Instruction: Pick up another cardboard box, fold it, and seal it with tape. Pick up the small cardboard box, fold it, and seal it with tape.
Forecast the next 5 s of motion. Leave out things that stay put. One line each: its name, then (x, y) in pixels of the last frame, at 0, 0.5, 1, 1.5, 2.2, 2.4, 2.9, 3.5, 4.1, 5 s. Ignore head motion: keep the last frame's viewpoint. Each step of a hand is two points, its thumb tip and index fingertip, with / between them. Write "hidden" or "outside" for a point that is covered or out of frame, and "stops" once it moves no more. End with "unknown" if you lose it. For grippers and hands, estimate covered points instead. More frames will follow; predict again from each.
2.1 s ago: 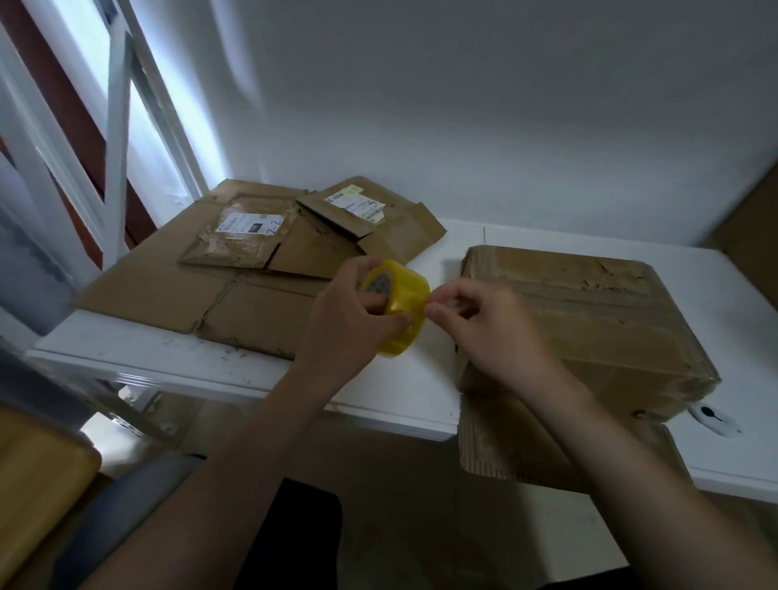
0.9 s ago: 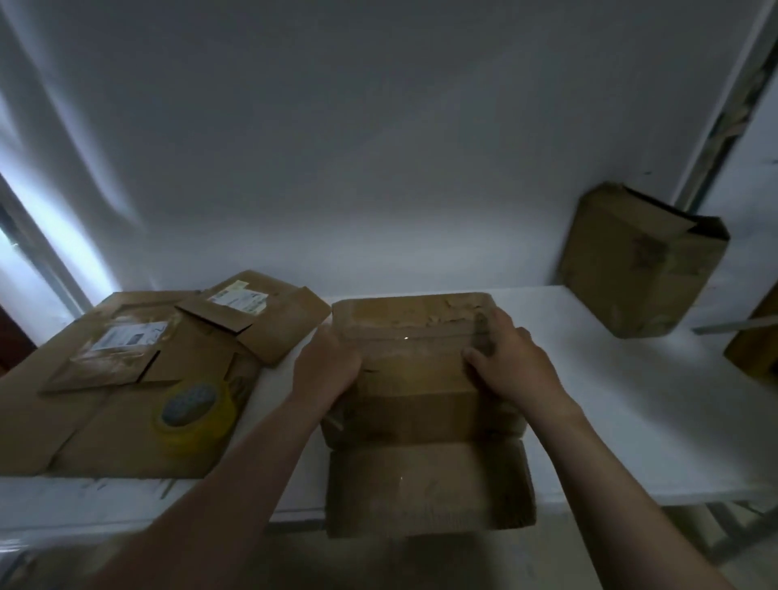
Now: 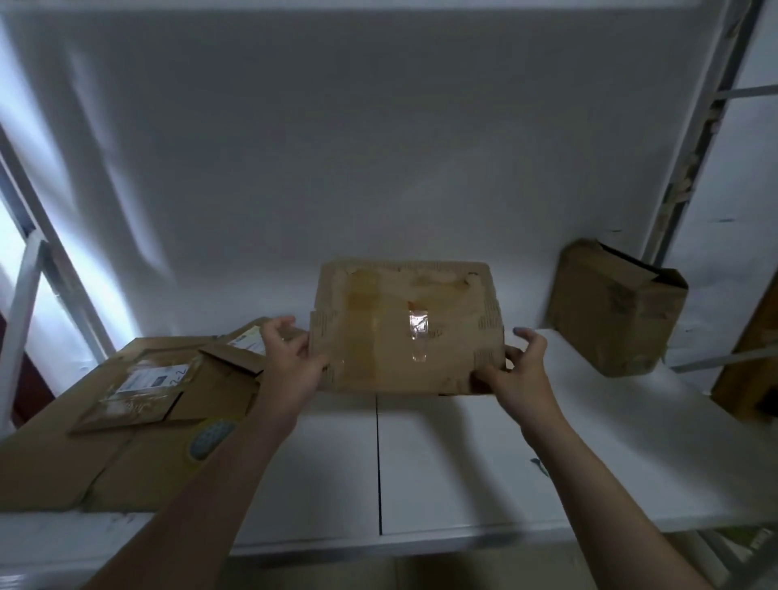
medium taped cardboard box: (407, 326) (405, 401) (464, 366) (511, 341) (512, 340) (513, 340) (524, 336) stops
small labeled cardboard box: (246, 346) (246, 346) (246, 346) (246, 346) (246, 346) (246, 346) (246, 346) (281, 352) (357, 387) (355, 381)
left hand: (330, 355)/(303, 325) (352, 428)/(356, 404) (433, 406)/(432, 372) (491, 346)/(494, 337) (481, 360)/(486, 337) (433, 364)/(437, 335) (284, 364)/(281, 349) (259, 349)/(266, 349) (325, 343)/(324, 351) (311, 367)/(318, 331)
right hand: (479, 365)/(511, 331) (473, 428)/(457, 388) (497, 394)/(494, 388) (537, 362)/(541, 345) (527, 366)/(530, 341) (493, 361)/(492, 349) (358, 368)/(363, 339) (330, 374)/(332, 355) (386, 374)/(402, 326) (371, 437)/(384, 348)

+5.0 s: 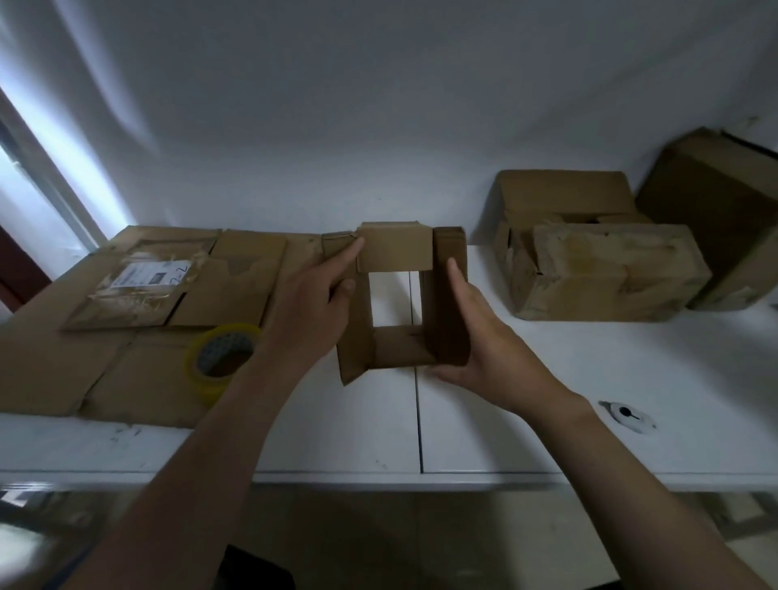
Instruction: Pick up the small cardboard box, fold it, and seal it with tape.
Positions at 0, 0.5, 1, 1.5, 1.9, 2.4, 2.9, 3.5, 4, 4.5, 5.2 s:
yellow tape roll: (224, 361) (224, 361) (224, 361) (224, 361) (224, 361) (224, 361) (224, 361) (224, 361) (294, 292) (415, 287) (426, 276)
small labeled cardboard box: (397, 298) (383, 296) (394, 280) (386, 273) (380, 330) (388, 342) (412, 352) (411, 357) (405, 361) (427, 373) (421, 358)
left hand: (345, 278)/(354, 229) (354, 293)/(353, 237) (387, 283)/(368, 221) (364, 291)/(352, 251) (333, 266)/(313, 217) (352, 302)/(358, 280) (364, 322)/(371, 305) (317, 327)/(297, 307) (299, 298)/(292, 257) (410, 289)/(408, 285) (363, 308)/(366, 298)
right hand: (422, 372)/(448, 259) (411, 329)/(425, 258) (378, 343)/(416, 263) (371, 340)/(401, 262) (393, 351)/(375, 276) (420, 374)/(381, 309) (450, 385)/(411, 331) (402, 363)/(409, 316) (407, 355)/(403, 322) (419, 345)/(447, 284) (428, 289)/(447, 253)

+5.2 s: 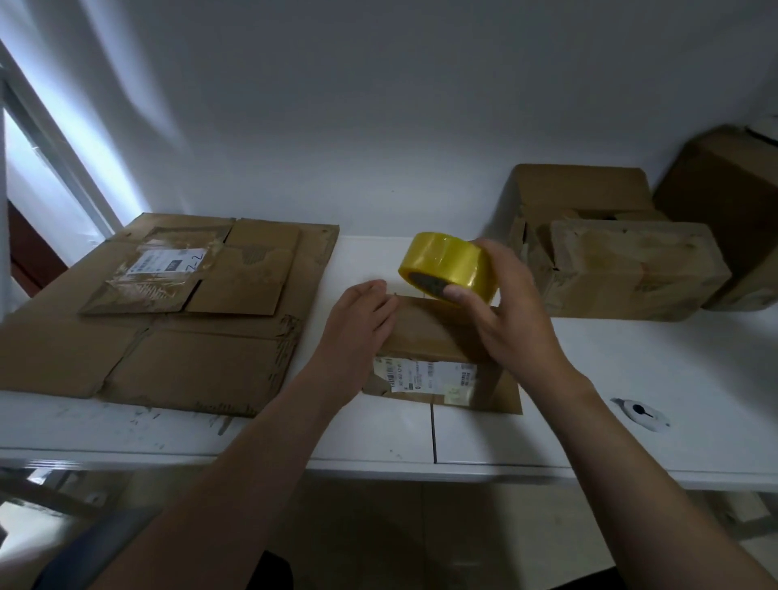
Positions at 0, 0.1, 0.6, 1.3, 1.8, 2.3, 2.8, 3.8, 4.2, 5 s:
yellow tape roll: (447, 269) (452, 270) (437, 286) (433, 288) (438, 295) (430, 294) (448, 293) (435, 295) (424, 294) (424, 298)
small labeled cardboard box: (438, 350) (439, 350) (426, 361) stops
left hand: (381, 299)/(384, 290) (382, 293)/(386, 285) (398, 271)/(406, 285) (377, 279)/(380, 283) (369, 293)/(377, 303) (379, 295)/(370, 279) (373, 301)/(367, 294) (329, 310)/(322, 312) (354, 336)/(355, 335) (351, 349)/(361, 370)
right hand: (449, 281)/(468, 246) (450, 280)/(468, 240) (432, 297)/(449, 238) (441, 302)/(467, 234) (466, 303)/(462, 235) (458, 300)/(458, 238) (471, 306)/(490, 240) (469, 294)/(446, 234) stops

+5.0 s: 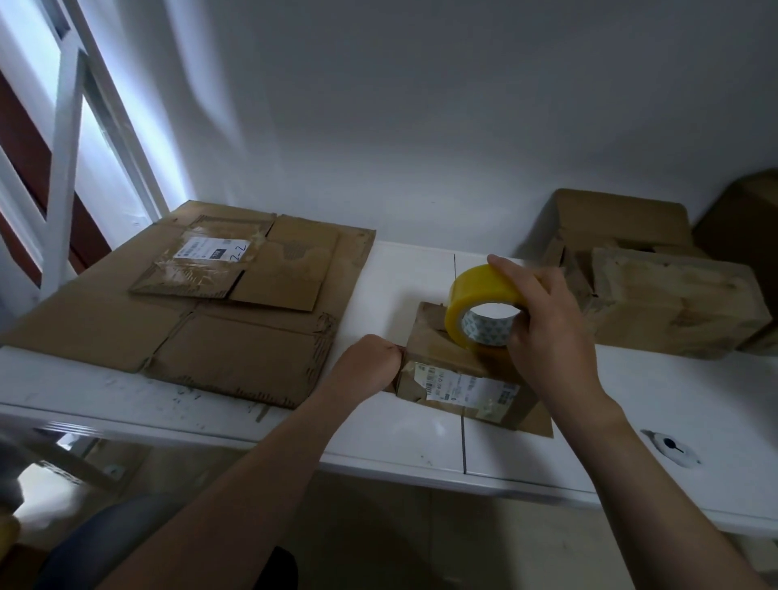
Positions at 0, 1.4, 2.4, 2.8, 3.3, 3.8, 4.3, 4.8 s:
yellow tape roll: (486, 311) (551, 324) (597, 339) (623, 389) (583, 392) (534, 448) (469, 442) (449, 426)
small labeled cardboard box: (462, 370) (499, 376) (488, 371) (489, 372) (484, 369) (479, 351) (467, 343) (464, 329)
left hand: (390, 353)/(398, 375) (522, 380)/(456, 303) (558, 394)/(492, 307) (564, 396)/(494, 307) (559, 398)/(544, 329) (482, 385)/(499, 355) (434, 374)/(457, 349) (435, 359)/(445, 336)
right hand: (518, 315)/(499, 256) (571, 331)/(580, 277) (621, 351)/(624, 287) (646, 391)/(621, 342) (611, 401)/(575, 350) (534, 473)/(528, 378) (453, 480)/(473, 380) (470, 364)/(459, 355)

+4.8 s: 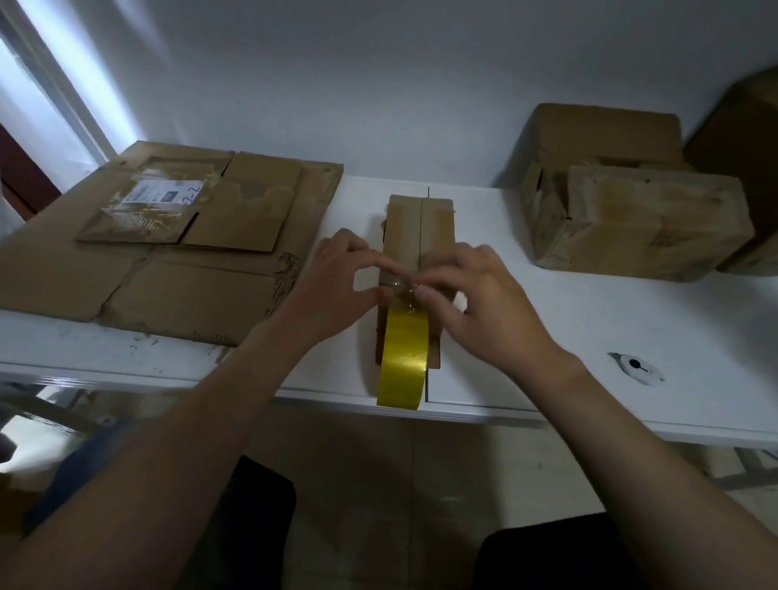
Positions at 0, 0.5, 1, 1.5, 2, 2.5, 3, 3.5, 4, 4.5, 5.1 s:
yellow tape roll: (404, 355) (406, 360) (403, 421) (411, 385) (418, 383) (419, 381) (419, 385) (418, 387) (420, 385) (418, 389) (396, 419)
small labeled cardboard box: (417, 255) (413, 265) (411, 273) (415, 267) (422, 267) (422, 267) (422, 267) (418, 259) (414, 257) (414, 260) (423, 272)
small white box cutter: (639, 367) (639, 367) (639, 367) (639, 367) (639, 367) (651, 372) (527, 364) (444, 311) (414, 317) (434, 322) (458, 315)
left hand: (391, 290)/(401, 266) (413, 313)/(399, 307) (418, 355)/(418, 372) (411, 333)/(407, 343) (424, 336)/(416, 343) (426, 332)/(412, 335) (428, 344)/(408, 341) (425, 346)/(418, 339) (424, 347)/(423, 342) (424, 351)/(425, 343) (409, 374)/(412, 370)
right hand: (421, 291)/(412, 283) (403, 287)/(402, 257) (403, 287)/(403, 257) (410, 310)/(407, 252) (479, 310)/(484, 264) (605, 390)/(624, 363) (521, 367)/(521, 367) (431, 316)/(431, 306) (412, 320)/(423, 314) (427, 330)/(439, 327) (448, 324)/(449, 313)

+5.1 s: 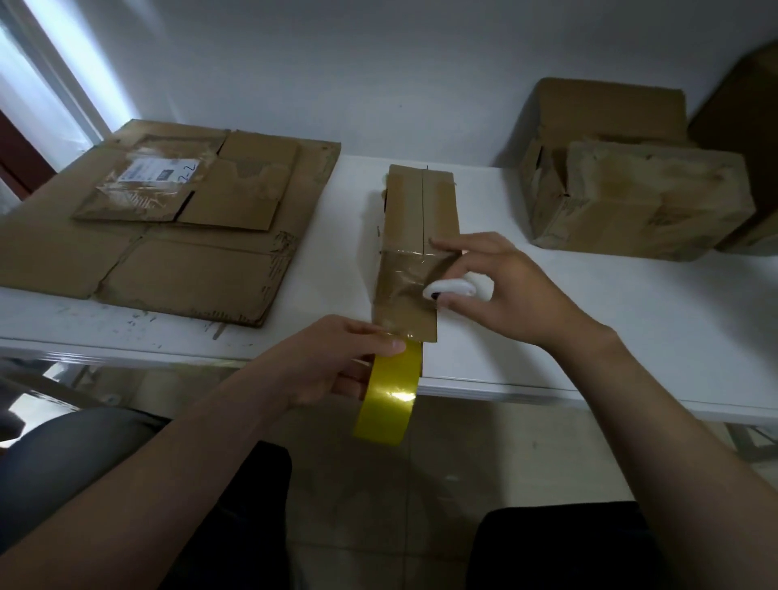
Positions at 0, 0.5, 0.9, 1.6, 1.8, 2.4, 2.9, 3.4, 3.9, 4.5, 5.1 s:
yellow tape roll: (389, 391) (349, 319) (341, 307) (338, 316) (333, 314) (384, 278) (429, 271) (488, 252) (486, 247) (463, 249) (430, 259)
small labeled cardboard box: (417, 247) (413, 248) (410, 245) (403, 239) (405, 239) (407, 224) (407, 224) (407, 224) (407, 224) (406, 224) (401, 211)
small white box cutter: (451, 290) (493, 327) (493, 317) stops
left hand: (402, 347)/(405, 344) (360, 280)/(339, 259) (349, 273)/(317, 245) (347, 286)/(320, 256) (341, 282)/(317, 255) (337, 260)/(350, 256) (371, 232)/(375, 234) (347, 208)/(351, 215) (333, 215)/(333, 218) (360, 229)/(367, 227) (416, 221)/(367, 214)
right hand: (441, 298)/(442, 288) (482, 321)/(490, 316) (410, 239)/(416, 216) (385, 268)/(407, 223) (392, 294)/(410, 225) (368, 312)/(380, 247) (426, 307)/(422, 248) (485, 286)/(469, 251) (476, 272)/(458, 243) (452, 265)/(435, 242) (420, 278)/(406, 260)

